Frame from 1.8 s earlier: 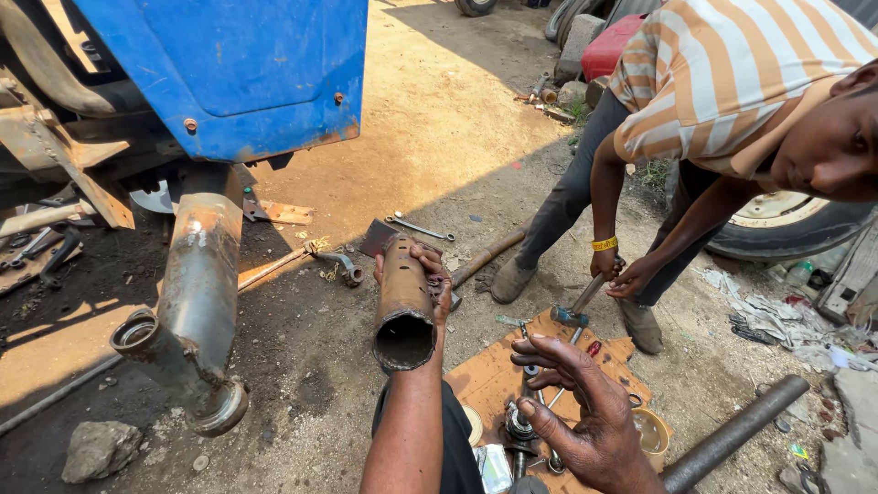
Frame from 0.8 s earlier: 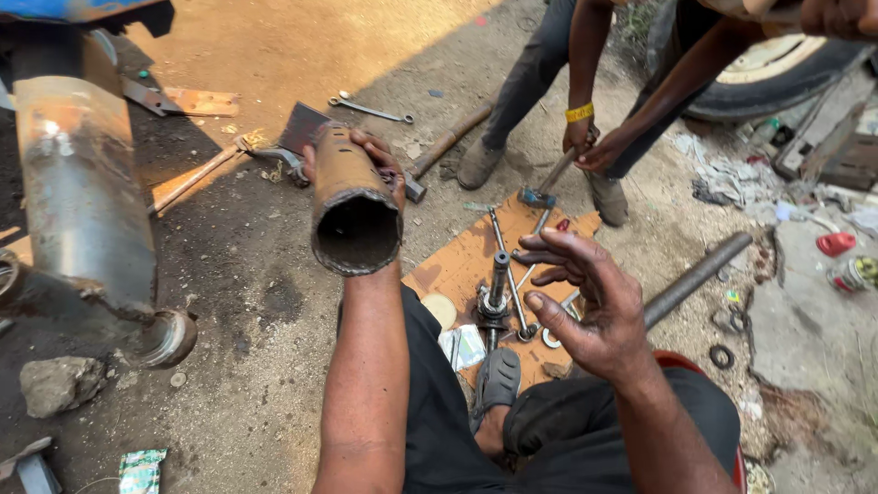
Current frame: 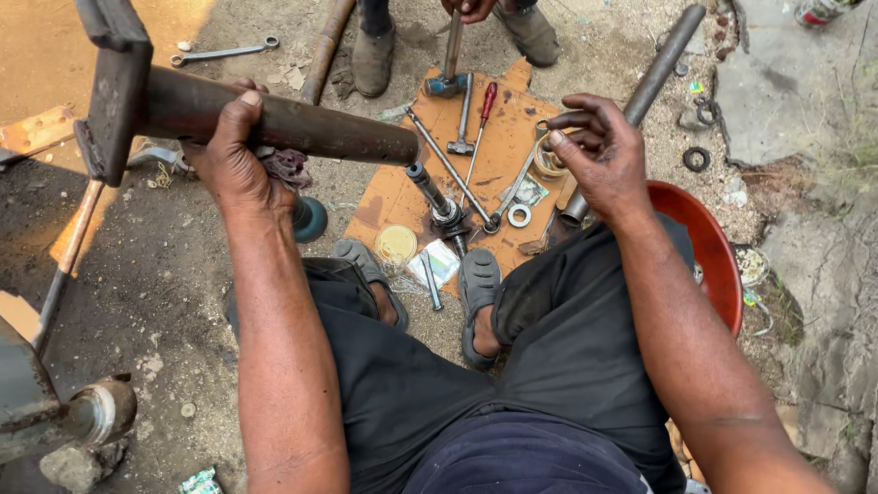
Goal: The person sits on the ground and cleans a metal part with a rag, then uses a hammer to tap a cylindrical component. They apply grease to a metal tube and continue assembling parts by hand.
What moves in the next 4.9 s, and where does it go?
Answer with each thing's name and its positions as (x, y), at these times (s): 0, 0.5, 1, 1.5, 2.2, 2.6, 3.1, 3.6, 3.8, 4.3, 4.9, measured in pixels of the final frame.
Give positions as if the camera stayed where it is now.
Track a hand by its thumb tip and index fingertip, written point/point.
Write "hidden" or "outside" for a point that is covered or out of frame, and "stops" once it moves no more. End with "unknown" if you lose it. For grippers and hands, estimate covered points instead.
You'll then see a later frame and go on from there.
steel tube with welded bracket plate: (233, 115) (252, 136) (353, 179) (380, 183) (318, 150) (282, 116) (394, 156) (438, 150) (459, 143) (472, 140) (448, 141)
stained maroon rag: (285, 167) (308, 185) (383, 216) (403, 222) (356, 196) (326, 167) (415, 199) hidden hidden hidden hidden
left hand: (252, 102)/(220, 86) (290, 137)/(225, 129) (381, 181)/(353, 168) (403, 189)/(380, 173) (346, 153)/(303, 138) (311, 120)/(259, 78) (419, 165)/(386, 147) (466, 157)/(452, 146) (489, 152)/(474, 134) (497, 158)/(487, 145) (475, 157)/(459, 138)
right hand: (555, 138)/(567, 102) (551, 142)/(567, 104) (534, 156)/(548, 116) (528, 162)/(541, 119) (522, 167)/(536, 121) (524, 167)/(536, 121) (522, 170)/(534, 125) (508, 173)/(519, 129) (516, 172)/(531, 135) (500, 210)/(509, 179) (518, 228)/(527, 189)

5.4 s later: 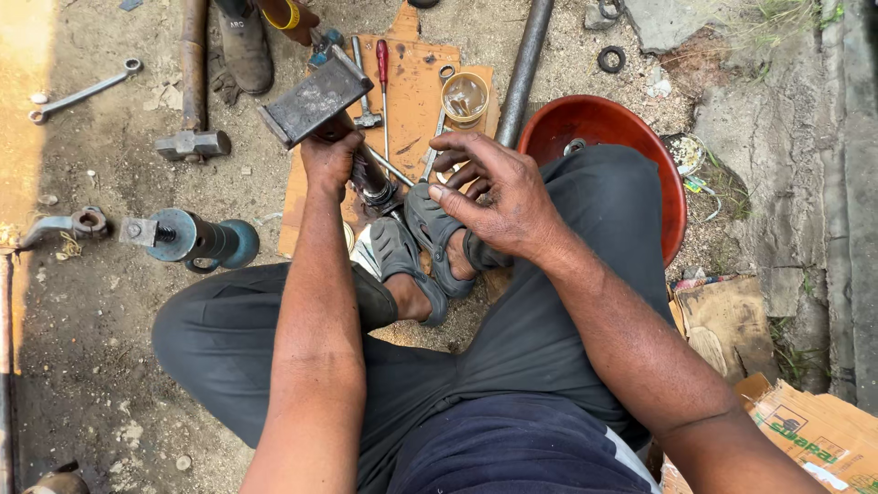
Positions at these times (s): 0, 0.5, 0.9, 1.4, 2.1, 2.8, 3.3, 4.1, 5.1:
steel tube with welded bracket plate: (329, 121) (334, 120) (333, 130) (328, 137) (322, 140) (317, 148) stops
left hand: (362, 131)/(337, 117) (367, 131)/(345, 116) (365, 143)/(348, 129) (358, 148)/(341, 135) (353, 153)/(339, 140) (346, 157)/(332, 149) (349, 157)/(332, 144) (344, 158)/(321, 146) (350, 155)/(311, 142)
right hand: (434, 193)/(434, 144) (437, 197)/(436, 145) (421, 201)/(414, 158) (437, 193)/(434, 155) (441, 188)/(439, 148) (431, 191)/(425, 149) stops

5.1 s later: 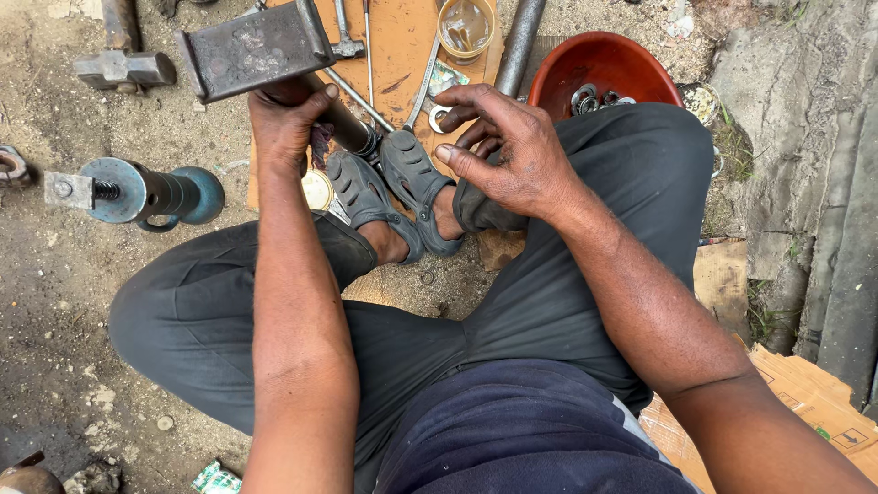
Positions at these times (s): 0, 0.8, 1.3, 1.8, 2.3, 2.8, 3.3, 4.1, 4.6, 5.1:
steel tube with welded bracket plate: (285, 82) (278, 80) (277, 83) (279, 83) (276, 83) (271, 81) (261, 77) stops
stained maroon rag: (320, 143) (314, 140) (314, 142) (306, 142) (306, 141) (302, 140) stops
left hand: (332, 95)/(281, 74) (323, 100)/(306, 80) (323, 105)/(301, 75) (319, 109)/(302, 80) (318, 109)/(298, 77) (314, 111)/(293, 71) (312, 114)/(294, 71) (299, 114)/(287, 79) (304, 113)/(289, 77) (302, 111)/(281, 74)
right hand: (442, 154)/(440, 99) (449, 157)/(447, 105) (449, 159)/(446, 106) (451, 157)/(448, 105) (446, 158)/(444, 104) (445, 160)/(445, 106) (446, 155)/(446, 101) (457, 147)/(455, 102) (455, 149)/(455, 101) (459, 153)/(462, 101)

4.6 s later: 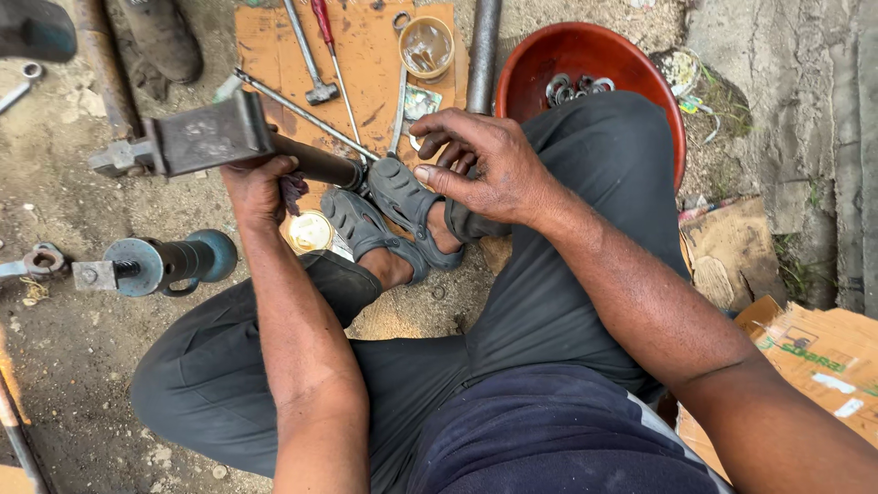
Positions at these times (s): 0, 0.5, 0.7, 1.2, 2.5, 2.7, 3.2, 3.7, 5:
steel tube with welded bracket plate: (247, 143) (244, 146) (240, 146) (234, 142) (237, 148) (242, 146) (22, 129) outside (340, 106)
stained maroon rag: (292, 191) (288, 192) (284, 194) (283, 188) (291, 190) (294, 186) (160, 201) (140, 210) hidden
steel steering spindle shaft: (359, 177) (359, 177) (359, 177) (359, 177) (359, 177) (359, 177) (359, 177) hidden (299, 161)
left hand: (289, 163)/(270, 134) (286, 162)/(262, 133) (282, 162)/(258, 133) (277, 163)/(258, 135) (281, 159)/(258, 136) (280, 155)/(259, 141) (129, 162)/(14, 109) (87, 132)/(51, 106) (290, 186)/(262, 159)
right hand: (421, 174)/(411, 130) (425, 177)/(418, 129) (424, 178)/(415, 128) (423, 177)/(414, 127) (423, 175)/(414, 128) (422, 180)/(412, 127) (368, 174)/(356, 69) (242, 160)/(201, 85) (389, 174)/(378, 134)

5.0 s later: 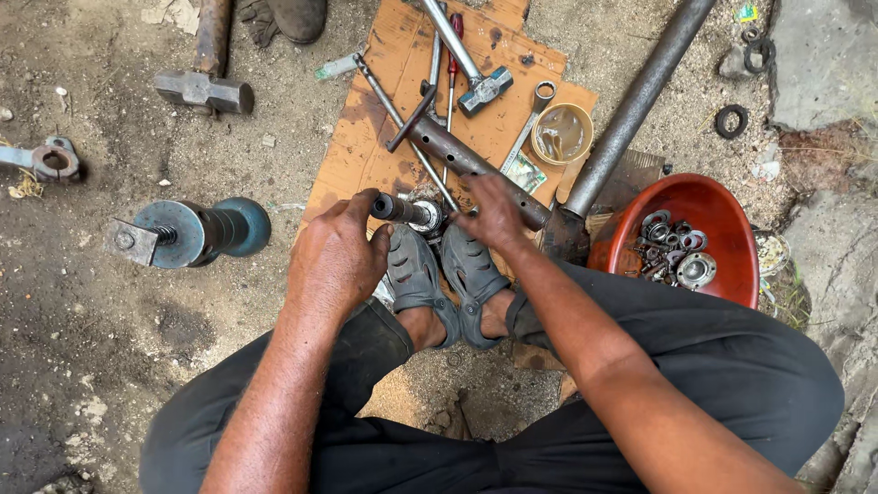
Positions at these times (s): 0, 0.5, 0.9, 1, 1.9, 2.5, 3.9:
steel steering spindle shaft: (409, 213) (404, 210) (401, 211) (401, 211) (411, 233) (411, 233) (473, 182)
metal bearing ring: (427, 215) (423, 215) (421, 216) (419, 215) (378, 177) (487, 112) (487, 112)
left hand: (388, 236)/(370, 194) (392, 238)/(371, 194) (392, 235)/(373, 195) (389, 232)/(374, 197) (334, 177)/(326, 173) (355, 170)/(340, 153) (183, 305)/(209, 273)
right hand: (457, 220)/(465, 179) (423, 241)/(421, 201) (422, 238)/(419, 198) (421, 238)/(418, 196) (394, 208)/(381, 148) (436, 187)/(441, 136) (539, 119)/(530, 89)

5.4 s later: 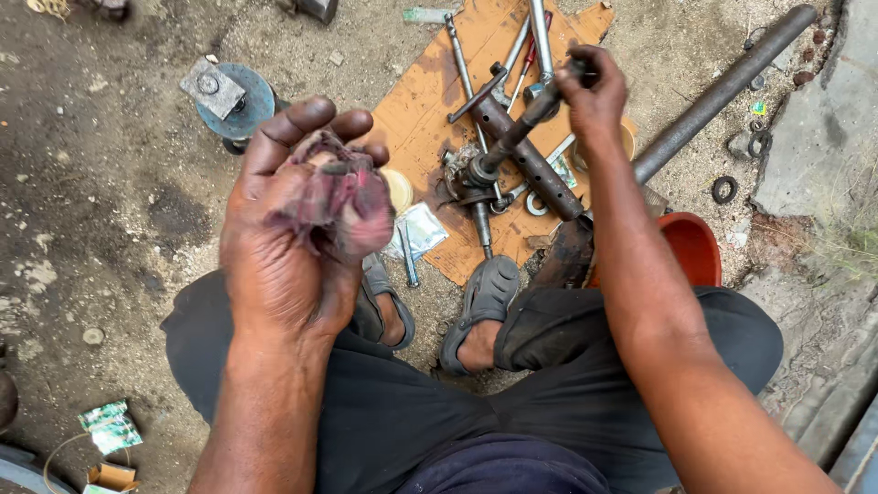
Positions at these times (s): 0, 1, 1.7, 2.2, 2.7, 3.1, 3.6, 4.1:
stained maroon rag: (336, 196) (327, 221) (419, 138) (446, 131) (510, 149) (467, 163) (476, 95) (502, 228)
steel steering spindle shaft: (508, 143) (489, 141) (502, 133) (512, 101) (504, 119) (505, 109) (501, 140) (529, 130)
left hand: (315, 156)/(321, 103) (333, 167)/(328, 125) (434, 77)/(456, 28) (481, 70)/(462, 55) (471, 80)/(463, 55) (466, 83)/(465, 58) (466, 85)/(465, 61) (543, 80)/(535, 65)
right hand: (560, 77)/(569, 55) (478, 89)/(490, 47) (457, 98)/(478, 43) (470, 120)/(483, 99) (528, 164)/(533, 161) (451, 170)/(472, 163) (452, 114)/(477, 83) (521, 204)/(520, 214)

